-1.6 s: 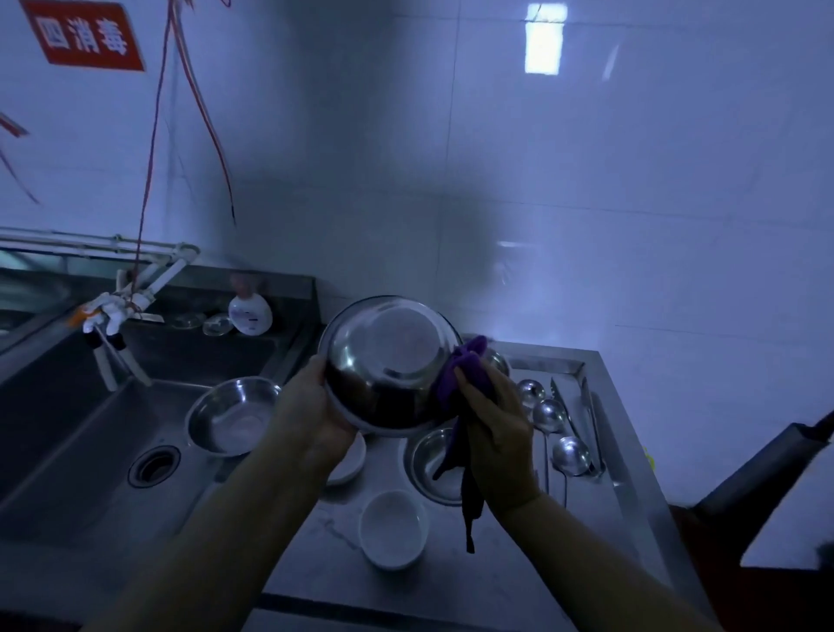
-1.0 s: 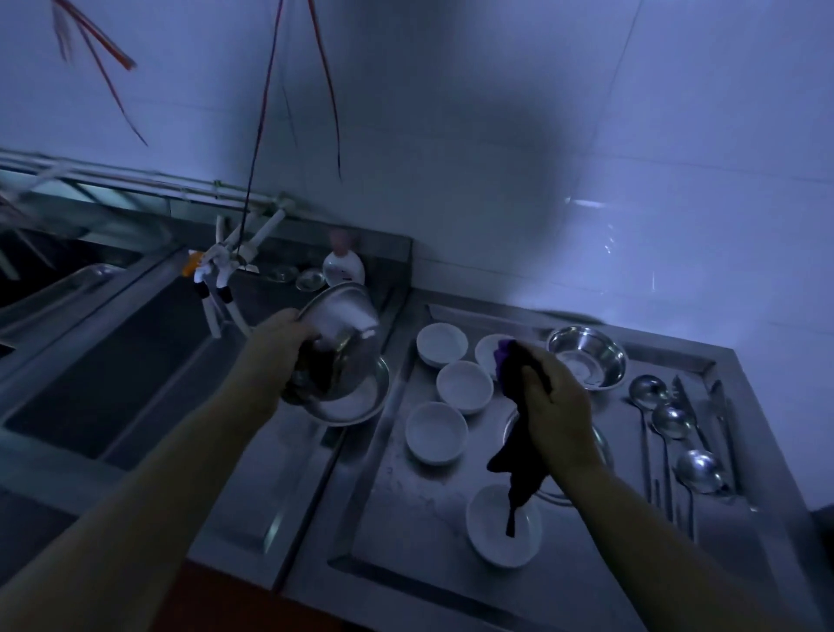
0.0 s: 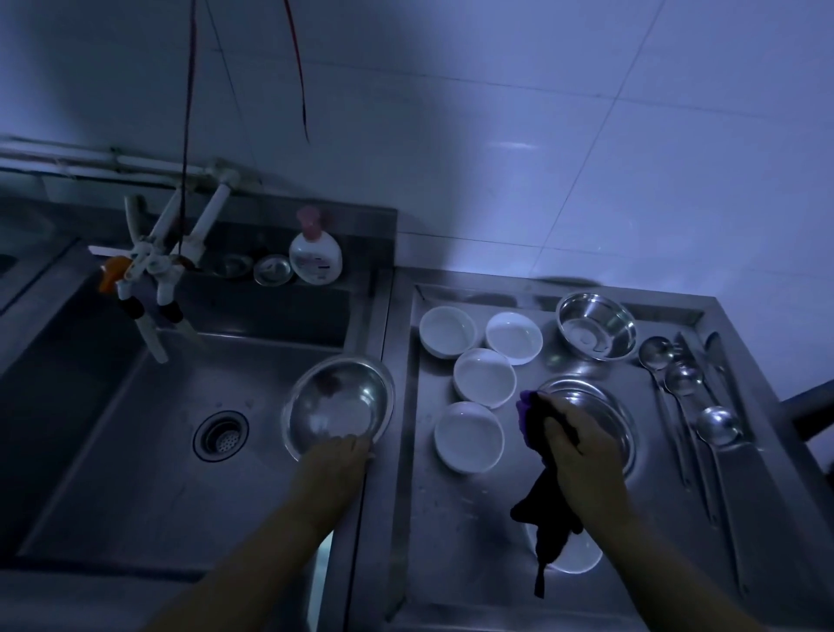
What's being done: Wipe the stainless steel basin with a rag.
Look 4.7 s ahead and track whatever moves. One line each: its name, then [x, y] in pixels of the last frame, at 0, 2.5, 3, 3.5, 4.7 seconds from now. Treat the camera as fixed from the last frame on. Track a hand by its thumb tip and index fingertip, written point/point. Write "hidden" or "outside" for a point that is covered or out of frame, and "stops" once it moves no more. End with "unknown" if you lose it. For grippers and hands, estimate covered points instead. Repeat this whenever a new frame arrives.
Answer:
shallow stainless steel basin: [339, 407] [362, 406] stops
deep stainless steel basin: [596, 327] [571, 331] [595, 340] [716, 417] outside
purple rag: [545, 469] hidden [786, 457] outside outside
left hand: [371, 448]/[359, 461] [603, 350]/[588, 353] [635, 374]/[626, 366] [720, 434]/[745, 389] outside

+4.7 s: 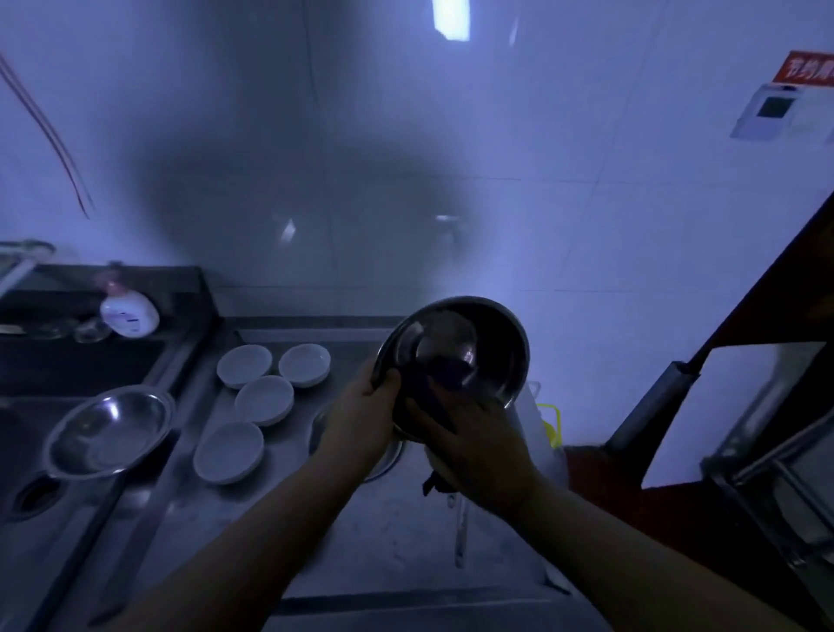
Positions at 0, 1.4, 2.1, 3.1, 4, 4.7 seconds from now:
deep stainless steel basin: [452, 362] [513, 401] [493, 400] [499, 351] [492, 388] [505, 406]
purple rag: [437, 388] [515, 392] [510, 400] [495, 394] [474, 425] [553, 408]
left hand: [393, 366]/[412, 350] [462, 410]/[492, 377] [440, 390]/[459, 367] [451, 397]/[459, 373] [443, 419]/[457, 378] [439, 415]/[463, 376]
right hand: [434, 426]/[412, 393] [525, 413]/[496, 411] [507, 441]/[468, 431] [472, 430]/[457, 397] [473, 488]/[445, 431] [463, 447]/[438, 425]

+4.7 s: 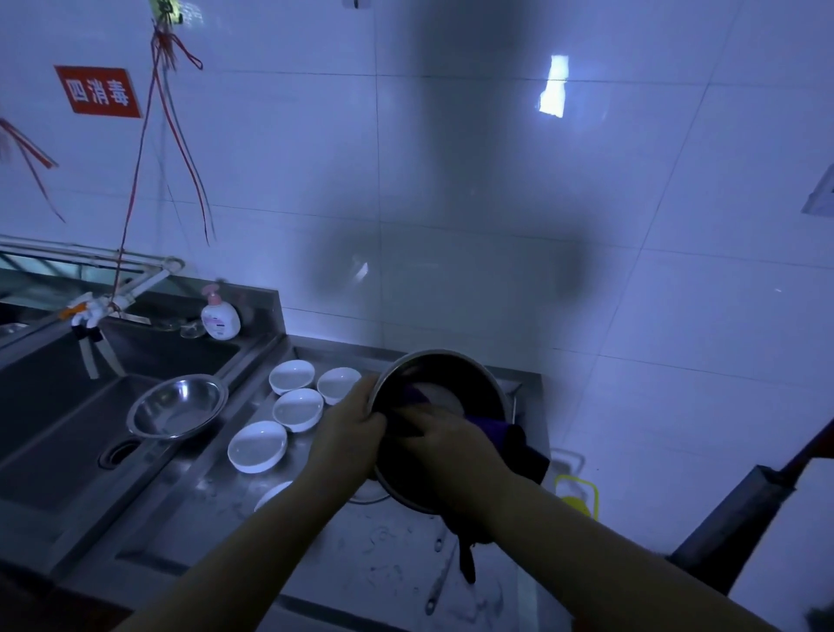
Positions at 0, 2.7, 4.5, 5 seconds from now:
deep stainless steel basin: [439, 424] [422, 420] [415, 364] [339, 400]
purple rag: [495, 440] [449, 368] [439, 399] [378, 393]
left hand: [378, 419]/[402, 386] [381, 377]/[394, 392] [371, 376]/[416, 374] [293, 404]/[330, 386]
right hand: [401, 456]/[384, 431] [458, 356]/[446, 348] [402, 444]/[385, 423] [364, 411]/[359, 373]

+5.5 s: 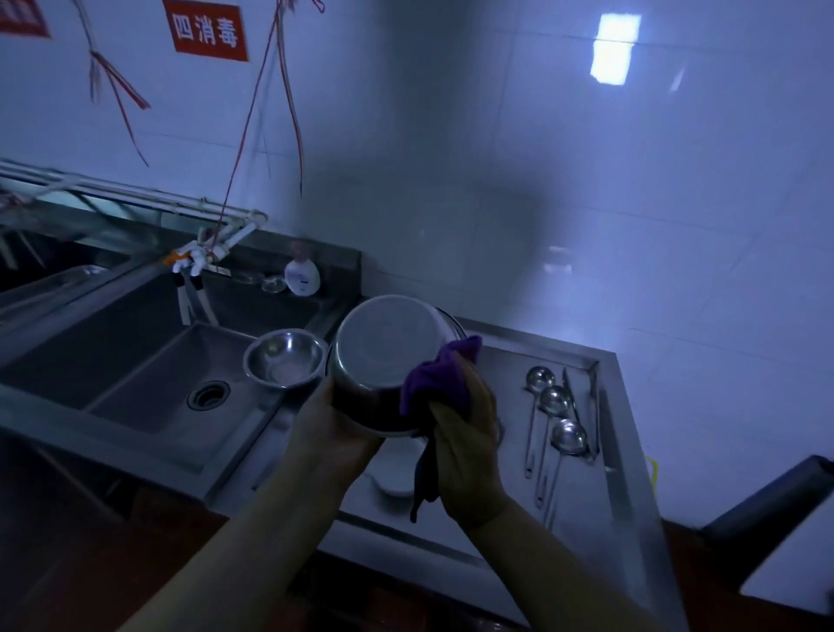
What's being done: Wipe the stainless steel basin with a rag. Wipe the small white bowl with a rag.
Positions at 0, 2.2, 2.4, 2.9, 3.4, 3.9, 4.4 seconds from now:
deep stainless steel basin: [395, 362] [275, 348] [276, 351] [272, 345] stops
purple rag: [437, 387] [356, 358] [349, 360] [379, 385] [421, 441] [474, 452] [486, 439]
small white bowl: [395, 469] [395, 469] [395, 469] [395, 469] [395, 469] [398, 461] [412, 418]
left hand: [354, 362]/[383, 352] [265, 376]/[262, 377] [263, 403]/[259, 383] [285, 385]/[299, 368] [354, 435]/[349, 436] [377, 449]/[371, 446] [393, 417]/[401, 392]
right hand: [420, 405]/[444, 364] [373, 330]/[369, 316] [370, 336]/[359, 320] [400, 354]/[406, 346] [452, 414]/[463, 405] [500, 420]/[502, 412] [509, 405]/[507, 391]

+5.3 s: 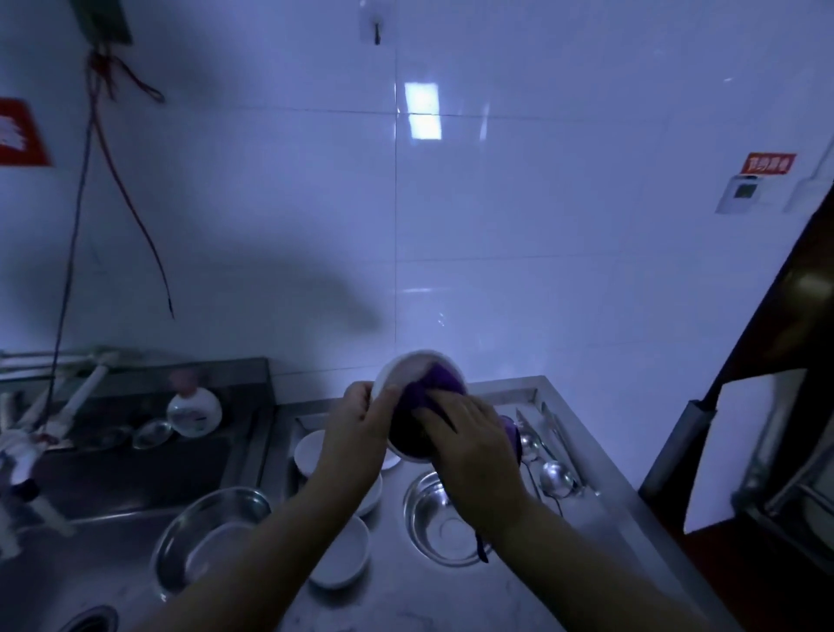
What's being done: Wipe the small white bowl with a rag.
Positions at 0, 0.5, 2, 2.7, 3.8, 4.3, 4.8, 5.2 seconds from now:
purple rag: [427, 401] [420, 399] [414, 383] [415, 385] [411, 416] [407, 402] [446, 502] [446, 485]
small white bowl: [418, 397] [419, 389] [407, 371] [408, 370] [394, 418] [396, 404] [409, 410] [398, 430]
left hand: [395, 382]/[398, 400] [395, 359]/[406, 349] [388, 382]/[394, 340] [396, 377]/[388, 344] [385, 396]/[419, 371] [384, 380]/[418, 358] [383, 404]/[370, 336] [382, 447]/[387, 435]
right hand: [426, 429]/[419, 410] [414, 434]/[394, 415] [400, 405]/[390, 398] [394, 413]/[385, 391] [426, 439]/[397, 440] [407, 437]/[389, 405] [421, 470]/[404, 435] [431, 460]/[408, 414]

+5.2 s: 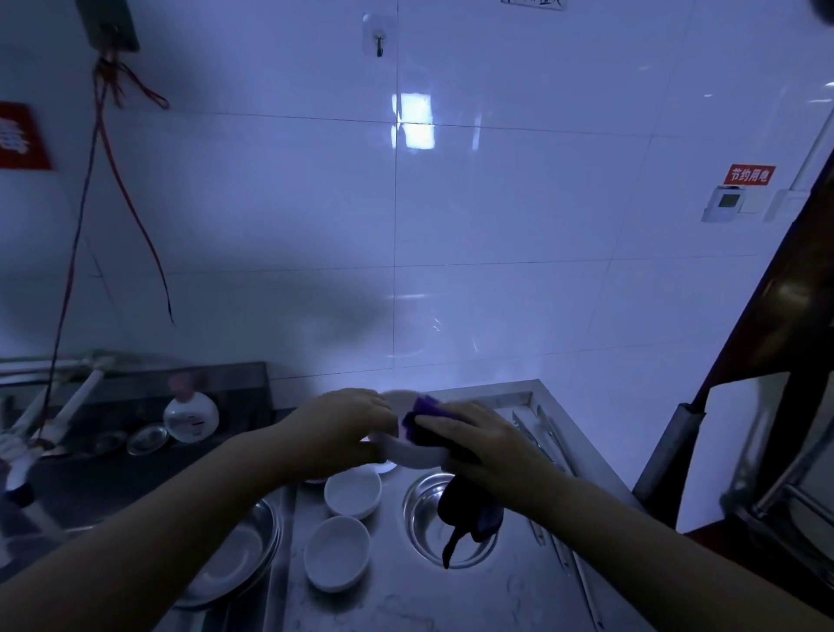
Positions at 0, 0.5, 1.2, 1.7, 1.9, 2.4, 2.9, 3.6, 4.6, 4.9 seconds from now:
purple rag: [456, 482] [466, 359] [464, 334] [490, 439] [487, 359] [483, 369] [459, 328] [462, 372] [487, 395] [496, 409]
small white bowl: [409, 429] [435, 388] [448, 387] [443, 358] [436, 361] [433, 362] [443, 373] [435, 354] [448, 362] [456, 383]
left hand: [393, 446]/[397, 435] [433, 404]/[443, 388] [445, 397]/[457, 379] [414, 364]/[426, 348] [401, 367]/[418, 354] [397, 365]/[418, 354] [432, 376]/[447, 361] [420, 355]/[443, 344] [418, 366]/[438, 352] [415, 378]/[437, 370]
right hand: [440, 459]/[417, 414] [457, 381]/[450, 337] [465, 330]/[438, 322] [499, 351]/[480, 334] [485, 360]/[492, 322] [486, 372]/[477, 354] [466, 336]/[453, 300] [432, 398]/[430, 378] [507, 347]/[492, 325] [502, 338]/[481, 325]

